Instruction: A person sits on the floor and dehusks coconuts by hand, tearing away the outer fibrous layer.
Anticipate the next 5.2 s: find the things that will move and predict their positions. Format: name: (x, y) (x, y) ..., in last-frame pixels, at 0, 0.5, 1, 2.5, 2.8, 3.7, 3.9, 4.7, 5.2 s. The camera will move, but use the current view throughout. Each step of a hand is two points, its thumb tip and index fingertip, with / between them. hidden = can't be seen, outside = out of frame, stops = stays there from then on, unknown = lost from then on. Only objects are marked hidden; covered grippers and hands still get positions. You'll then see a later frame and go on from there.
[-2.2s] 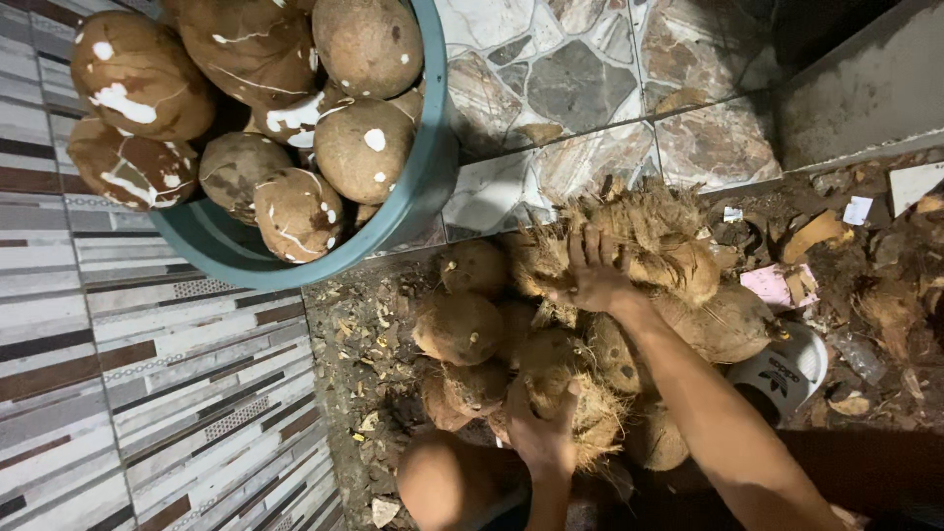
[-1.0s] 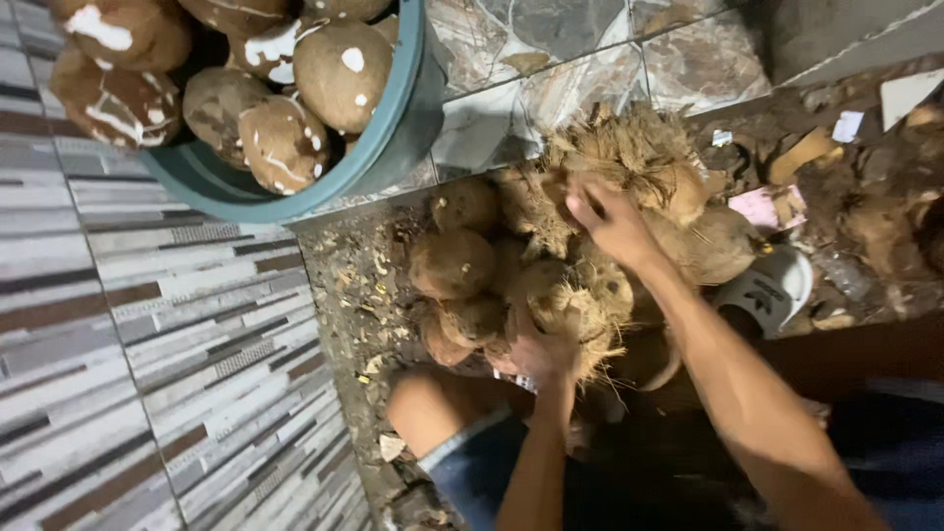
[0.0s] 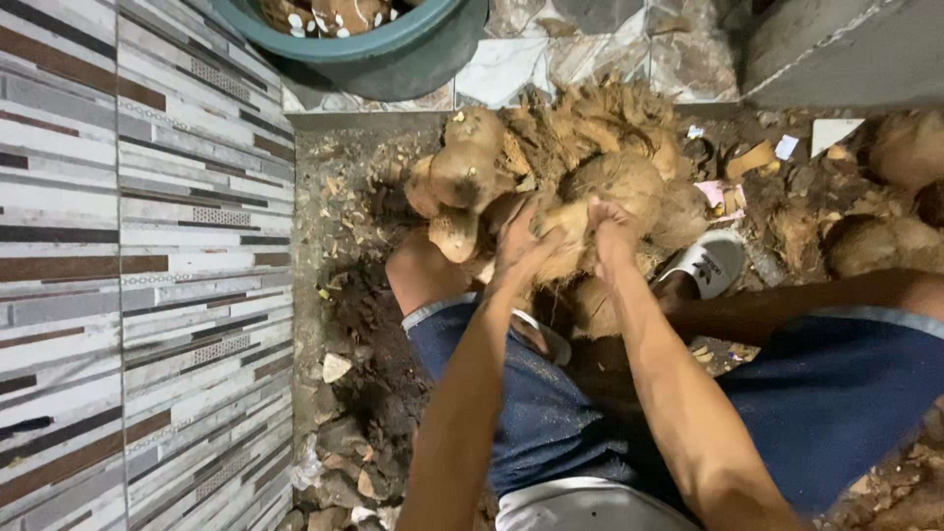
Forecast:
partly husked coconut: (549, 239) (538, 236) (544, 230) (552, 225) (555, 220) (551, 222) (549, 220) (554, 212) (558, 216)
left hand: (570, 232)/(546, 200) (553, 236)/(527, 208) (581, 209)/(544, 204) (560, 197)/(542, 189) (578, 200)/(538, 202) (590, 192)/(544, 198) (569, 190)/(549, 211) (573, 179)/(518, 184) (566, 198)/(533, 204)
right hand: (593, 209)/(587, 210) (553, 226)/(565, 252) (571, 243)/(561, 250) (567, 216)/(570, 254) (568, 236)/(566, 257) (561, 251)/(562, 230) (566, 234)/(562, 251) (578, 208)/(558, 234) (565, 234)/(547, 238)

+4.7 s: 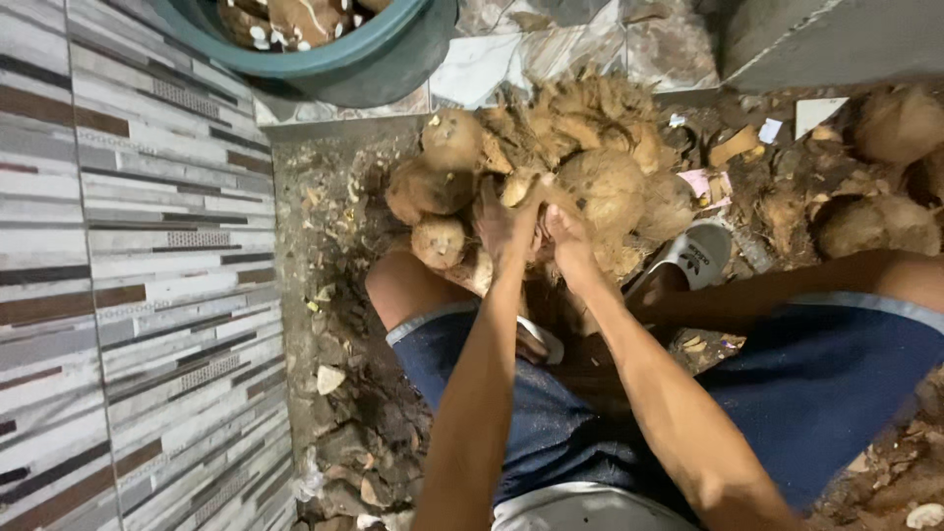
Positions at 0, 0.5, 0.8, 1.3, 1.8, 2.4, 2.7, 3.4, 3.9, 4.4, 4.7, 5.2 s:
partly husked coconut: (531, 214) (536, 216) (543, 218) (535, 202) (532, 211) (542, 209) (538, 208) (537, 236) (540, 227) (538, 212) (537, 217) (531, 229)
piece of coconut husk: hidden hidden (563, 278) (596, 264) (600, 241) (624, 144) (633, 88) (592, 85) hidden hidden hidden hidden
left hand: (547, 179)/(494, 185) (544, 197)/(511, 204) (519, 206)/(512, 200) (533, 183)/(493, 184) (531, 192)/(507, 196) (529, 204)/(509, 200) (527, 210)/(506, 204) (526, 240)/(494, 232) (533, 227)/(492, 226) (531, 218)/(506, 211) (542, 229)/(517, 193) (554, 234)/(537, 192)
right hand: (554, 209)/(536, 237) (543, 235)/(526, 240) (551, 269)/(547, 297) (585, 234)/(575, 251) (593, 221)/(600, 207) (610, 164)/(607, 160) (625, 114)/(629, 104) (528, 140)/(566, 85) (532, 181)/(542, 150) (546, 150)/(534, 130) (534, 207)/(527, 183) (562, 225)/(554, 216)

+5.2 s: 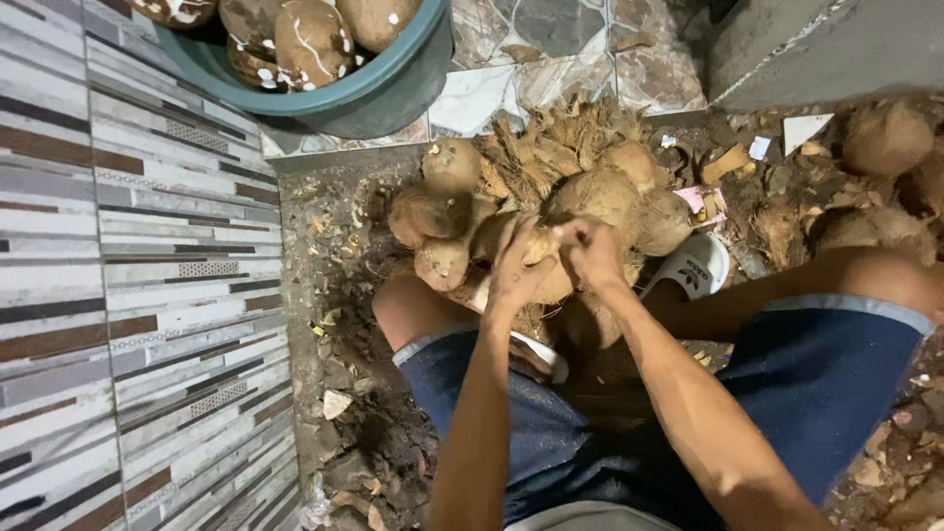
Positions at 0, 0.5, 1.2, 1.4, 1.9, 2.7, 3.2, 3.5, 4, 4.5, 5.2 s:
partly husked coconut: (534, 260) (539, 258) (533, 257) (531, 258) (523, 258) (530, 263) (522, 266) (519, 265) (541, 243) stops
left hand: (556, 264)/(538, 224) (556, 253)/(535, 212) (547, 233)/(531, 218) (551, 220)/(528, 215) (546, 220)/(531, 223) (566, 234)/(531, 225) (526, 237)/(510, 239) (535, 225)/(496, 218) (567, 239)/(520, 210) (569, 220)/(515, 207) (574, 224)/(518, 212)
right hand: (563, 255)/(556, 246) (586, 242)/(581, 244) (551, 244)/(555, 262) (565, 242)/(560, 262) (554, 273)/(554, 295) (566, 278)/(563, 295) (556, 287)/(558, 320) (559, 273)/(552, 307) (568, 267)/(565, 298) (578, 243)/(581, 262) (581, 278)/(583, 306)

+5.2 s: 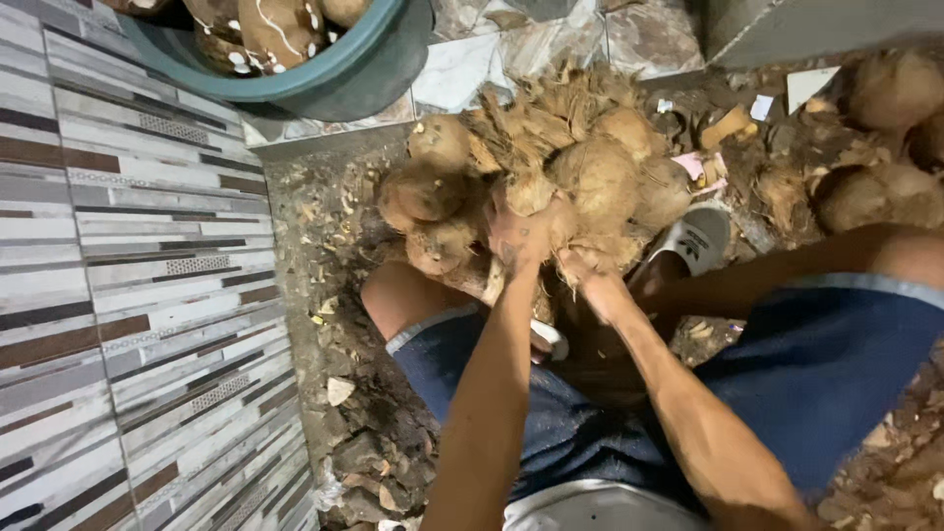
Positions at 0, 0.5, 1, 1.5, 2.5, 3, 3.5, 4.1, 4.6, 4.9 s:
partly husked coconut: (531, 215) (533, 217) (529, 220) (534, 218) (531, 206) (530, 209) (530, 212) (530, 215) (526, 224) (518, 230)
piece of coconut husk: (578, 263) (577, 263) (578, 298) (611, 254) (606, 55) (564, 92) hidden hidden hidden hidden
left hand: (560, 199)/(503, 190) (567, 206)/(498, 197) (558, 200)/(503, 195) (553, 204)/(505, 198) (550, 205)/(502, 196) (545, 213)/(499, 206) unknown
right hand: (569, 255)/(572, 283) (556, 277)/(567, 279) (585, 321)/(584, 327) (607, 274)/(609, 261) (597, 82)/(619, 44) (511, 167)/(536, 104) (517, 167)/(521, 137) (537, 147)/(520, 127) (543, 220)/(548, 199) (547, 217)/(553, 216)

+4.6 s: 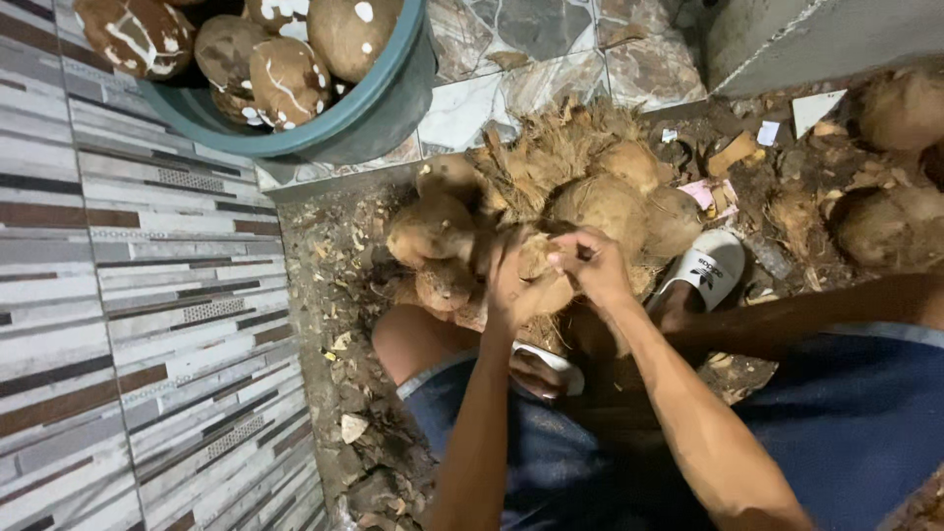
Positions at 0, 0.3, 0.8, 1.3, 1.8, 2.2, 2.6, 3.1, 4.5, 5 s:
partly husked coconut: (534, 271) (527, 278) (526, 280) (522, 279) (511, 278) (513, 281) (521, 279) (525, 274) (530, 281) (527, 283)
left hand: (559, 283)/(526, 235) (554, 291)/(529, 248) (549, 298)/(525, 252) (539, 286)/(525, 246) (533, 273)/(512, 247) (526, 274)/(511, 249) (547, 260)/(516, 242) (552, 243)/(511, 237) (561, 265)/(534, 256) (557, 261)/(529, 262)
right hand: (551, 268)/(555, 246) (556, 264)/(561, 263) (583, 248)/(578, 250) (547, 278)/(545, 263) (548, 237)/(543, 271) (573, 231)/(552, 251) (582, 232)/(563, 258) (606, 227)/(584, 242) (576, 311)/(579, 307) (571, 309)/(571, 303)

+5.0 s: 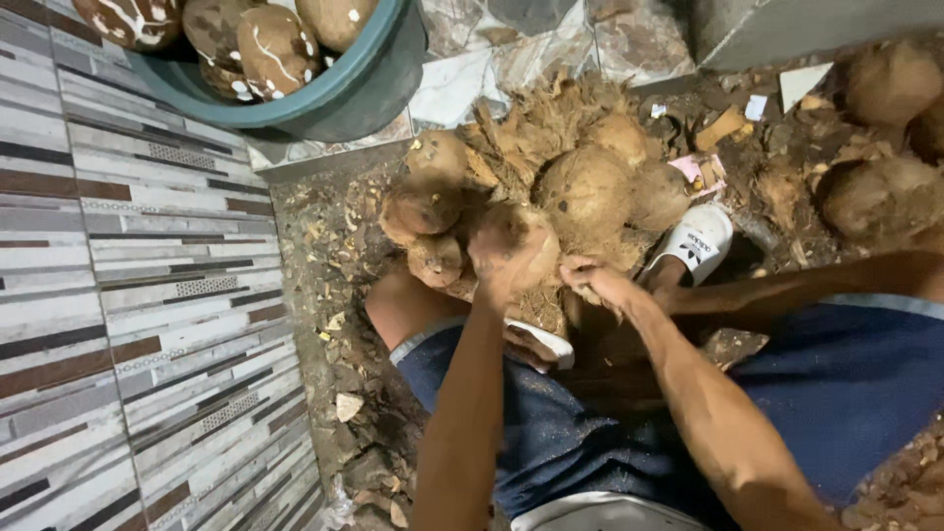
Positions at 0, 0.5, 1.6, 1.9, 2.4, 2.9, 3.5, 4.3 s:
partly husked coconut: (516, 245) (513, 229) (521, 236) (521, 235) (521, 229) (530, 229) (527, 224) (534, 234)
strip of coconut husk: (587, 289) (591, 288) (585, 308) (584, 303) (580, 314) (588, 304) (583, 301) (590, 303)
left hand: (545, 222)/(519, 225) (562, 204)/(498, 198) (549, 216)/(509, 210) (551, 207)/(514, 214) (554, 219)/(517, 209) (552, 244)/(506, 218) (557, 206)/(503, 203) (553, 209)/(525, 196)
right hand: (560, 272)/(560, 268) (546, 272)/(549, 293) (550, 308)/(569, 327) (561, 325)/(573, 324) (539, 298)/(541, 302) (555, 287)/(547, 289) (559, 313)/(553, 316) (567, 331)/(573, 327)

